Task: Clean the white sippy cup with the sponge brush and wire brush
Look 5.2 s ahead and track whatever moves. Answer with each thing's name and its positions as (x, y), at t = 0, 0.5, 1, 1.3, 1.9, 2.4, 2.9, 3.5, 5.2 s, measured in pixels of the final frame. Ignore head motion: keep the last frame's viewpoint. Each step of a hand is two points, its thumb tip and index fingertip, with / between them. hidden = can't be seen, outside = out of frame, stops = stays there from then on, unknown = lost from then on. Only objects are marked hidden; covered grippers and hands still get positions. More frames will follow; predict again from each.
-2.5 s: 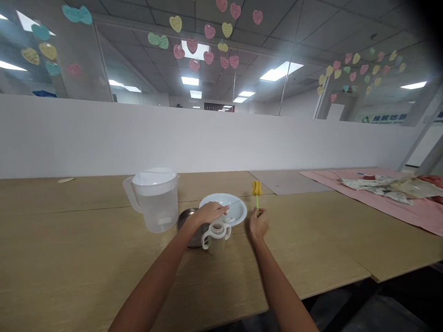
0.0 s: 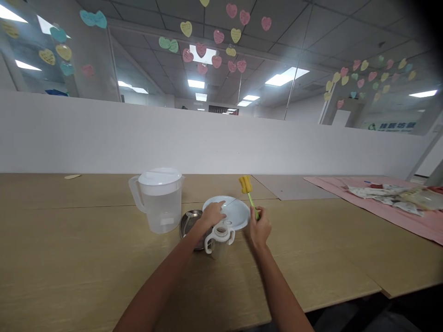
yellow sponge brush with green handle: (249, 196) (238, 204) (234, 204) (249, 198) (245, 198) (243, 199) (245, 198) (244, 198) (242, 201)
clear dome cap: (224, 208) (220, 189) (215, 189) (201, 200) (198, 211) (196, 222) stops
left hand: (226, 216)/(226, 204) (217, 188)/(219, 177) (215, 190)/(217, 181) (198, 202)/(205, 191) (206, 211)/(214, 208) (219, 203)/(219, 193) (193, 223)/(196, 218) (225, 215)/(224, 219) (205, 227)/(206, 220)
right hand: (253, 208)/(255, 209) (251, 210)/(248, 220) (251, 211)/(250, 222) (261, 210)/(256, 217) (259, 210)/(254, 217) (256, 210)/(251, 219) (257, 209)/(252, 218) (257, 209)/(252, 217) (255, 211)/(251, 222)

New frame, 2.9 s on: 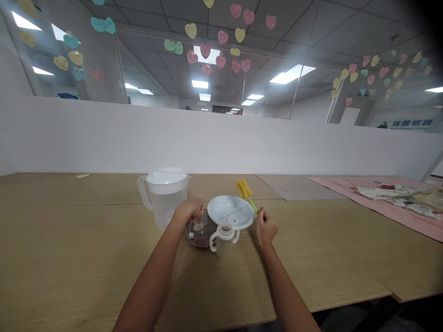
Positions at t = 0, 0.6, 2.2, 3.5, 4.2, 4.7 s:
white two-handled sippy cup: (225, 240) (225, 240) (225, 240) (223, 190) (215, 199) (209, 192)
yellow sponge brush with green handle: (249, 198) (249, 198) (246, 201) (259, 199) (235, 209) (248, 204)
left hand: (198, 222)/(201, 217) (229, 214)/(228, 219) (210, 226)/(211, 219) (231, 199)/(227, 181) (216, 201)/(227, 194) (217, 194)/(225, 188)
right hand: (262, 209)/(256, 218) (262, 210)/(257, 217) (260, 211)/(256, 222) (266, 209)/(261, 219) (251, 213)/(255, 225) (270, 211)/(266, 219)

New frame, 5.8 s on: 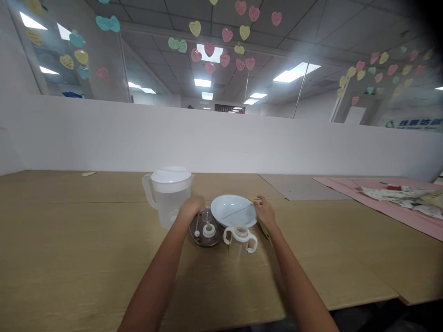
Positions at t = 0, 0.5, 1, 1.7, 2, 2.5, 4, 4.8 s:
thin wire brush: (237, 210) (237, 210) (237, 210) (246, 181) (252, 175) (242, 178) (247, 177) (249, 200)
clear nipple with weighted straw: (198, 221) (195, 224) (210, 190) (223, 187) (226, 189) (230, 189) (239, 183) (232, 212)
left hand: (205, 212)/(203, 214) (199, 215)/(202, 215) (212, 189)/(215, 189) (225, 189)/(228, 189) (227, 193)/(232, 194) (232, 191)/(236, 194) (239, 184)/(245, 185) (230, 212)/(235, 213)
right hand: (256, 202)/(257, 198) (252, 201)/(252, 195) (250, 201)/(251, 197) (251, 166)/(243, 184) (273, 158)/(254, 178) (246, 164)/(240, 184) (251, 165)/(254, 185) (255, 183)/(259, 195)

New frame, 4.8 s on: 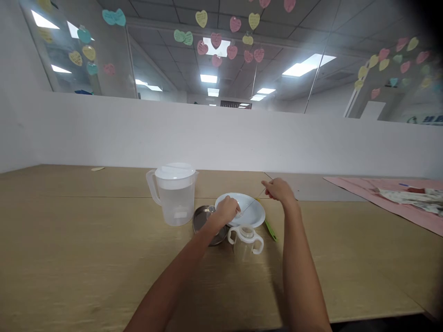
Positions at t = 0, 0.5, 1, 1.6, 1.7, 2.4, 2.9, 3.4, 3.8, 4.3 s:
thin wire brush: (256, 199) (246, 211) hidden hidden hidden (243, 209) stops
clear nipple with weighted straw: (237, 211) (237, 189) (248, 211) (251, 201) (252, 199) (245, 221) (248, 226) stops
white screw collar ring: (212, 228) (212, 228) (212, 228) (212, 228) (212, 228) (212, 228) (218, 197) (238, 179) (239, 173) (242, 175)
left hand: (235, 210)/(240, 212) (237, 184)/(243, 188) (257, 205)/(262, 212) (255, 200)/(263, 203) (255, 199)/(263, 202) (212, 225)/(209, 222) (214, 194)/(216, 196) (237, 176)/(240, 175) (238, 169)/(242, 171) (248, 181)/(245, 168)
right hand: (262, 181)/(266, 194) (253, 199)/(261, 207) (256, 182)/(260, 190) (247, 196)/(251, 197) (249, 200)/(252, 199) (244, 213)/(242, 198) (234, 205)/(227, 186) (238, 175)/(237, 174) (249, 163)/(246, 185) (244, 162)/(248, 177)

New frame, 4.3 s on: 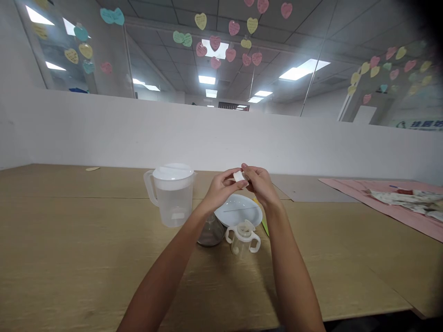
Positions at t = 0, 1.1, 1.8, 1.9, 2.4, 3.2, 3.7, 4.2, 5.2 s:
clear nipple with weighted straw: (246, 227) hidden hidden hidden hidden (239, 222) stops
clear dome cap: (210, 219) (210, 219) (210, 219) (210, 219) (210, 219) (210, 219) (210, 219) (214, 218) (225, 215)
white screw collar ring: (239, 177) (248, 225) (238, 227) stops
left hand: (246, 182)/(243, 169) (249, 244)/(239, 214) (241, 239)/(232, 223) (241, 239)/(233, 226) (236, 237)/(232, 227) (241, 239)/(234, 216) (238, 238)/(226, 209) (230, 242)/(232, 215) (227, 221)/(226, 205)
right hand: (242, 164)/(245, 179) (250, 212)/(256, 217) (249, 222)/(240, 218) (247, 221)/(238, 218) (238, 228)/(240, 218) (251, 227)/(250, 217) (235, 229)/(240, 213) (232, 231)/(237, 220) (232, 231)/(238, 216)

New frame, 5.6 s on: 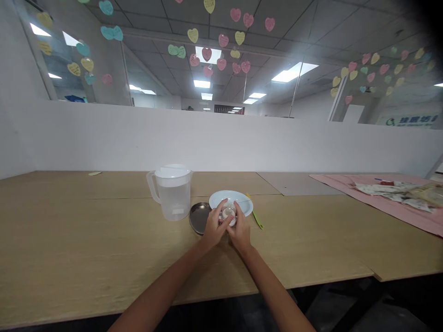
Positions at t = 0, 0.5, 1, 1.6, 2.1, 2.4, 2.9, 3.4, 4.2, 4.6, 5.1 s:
clear dome cap: (228, 210) (228, 211) (227, 213) (245, 214) (240, 212) hidden hidden hidden (243, 211) hidden hidden
white screw collar ring: (228, 216) (229, 217) (227, 218) (231, 217) (229, 218) (229, 217) (229, 216) (230, 217) (231, 215) (238, 206) (229, 214)
left hand: (231, 216)/(228, 201) (230, 219)/(226, 202) (225, 225)/(218, 202) (234, 230)/(229, 207) (231, 229)/(226, 208) (231, 229)/(226, 207) (230, 231)/(224, 205) (233, 230)/(224, 202) stops
right hand: (225, 220)/(234, 203) (224, 219)/(235, 204) (234, 219)/(239, 204) (239, 218)/(252, 206) (242, 216)/(239, 203) (238, 212)/(231, 205) (230, 219)/(229, 213) (237, 215)/(232, 208) (245, 212)/(243, 205) (239, 210)/(238, 201) (232, 220)/(230, 207)

